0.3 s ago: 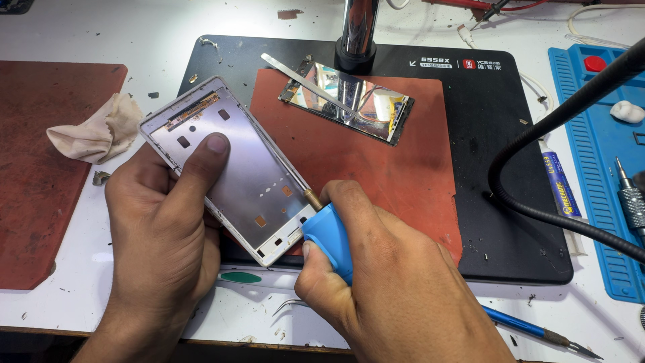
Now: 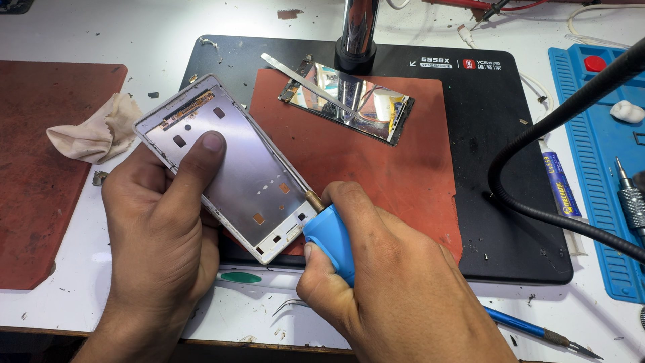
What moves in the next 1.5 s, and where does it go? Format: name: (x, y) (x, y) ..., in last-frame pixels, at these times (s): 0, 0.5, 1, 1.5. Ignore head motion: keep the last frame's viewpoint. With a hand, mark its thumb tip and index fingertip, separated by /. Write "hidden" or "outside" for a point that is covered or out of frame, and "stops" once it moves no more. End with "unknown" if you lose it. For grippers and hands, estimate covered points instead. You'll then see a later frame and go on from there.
left hand: (207, 139)/(220, 128) (206, 140)/(219, 131) (206, 141)/(219, 130) (221, 146)/(226, 126)
right hand: (311, 254)/(331, 223) (310, 255)/(330, 209) (310, 253)/(330, 205) (297, 243)/(325, 191)

